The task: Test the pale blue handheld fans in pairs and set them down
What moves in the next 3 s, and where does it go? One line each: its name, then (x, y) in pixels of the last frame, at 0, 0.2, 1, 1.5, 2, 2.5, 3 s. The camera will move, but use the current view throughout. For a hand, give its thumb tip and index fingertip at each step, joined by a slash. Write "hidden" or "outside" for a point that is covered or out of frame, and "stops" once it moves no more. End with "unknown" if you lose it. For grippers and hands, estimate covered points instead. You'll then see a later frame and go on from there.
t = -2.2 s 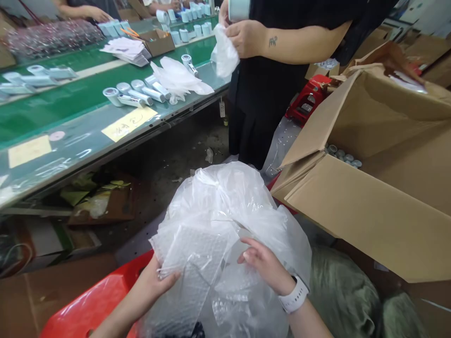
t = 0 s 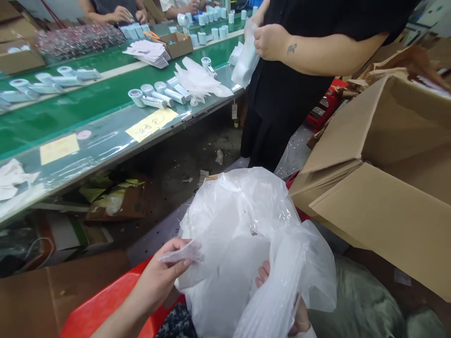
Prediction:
stack of bubble wrap pouches: (276, 291) (263, 291) (254, 299) (223, 282) (217, 300) (237, 323) (240, 328)
single bubble wrap pouch: (192, 258) (204, 258) (228, 288) hidden hidden hidden hidden
left hand: (195, 259)/(189, 258) (200, 266)/(194, 266) (235, 276)/(238, 261) (222, 291)/(223, 254) (203, 304)/(215, 276) outside/(235, 308) outside/(241, 322)
right hand: (284, 277)/(266, 272) (275, 275)/(258, 271) (273, 285)/(256, 281) (226, 276)/(235, 251) (256, 254)/(236, 254) (255, 280)/(243, 252) (267, 275)/(263, 281)

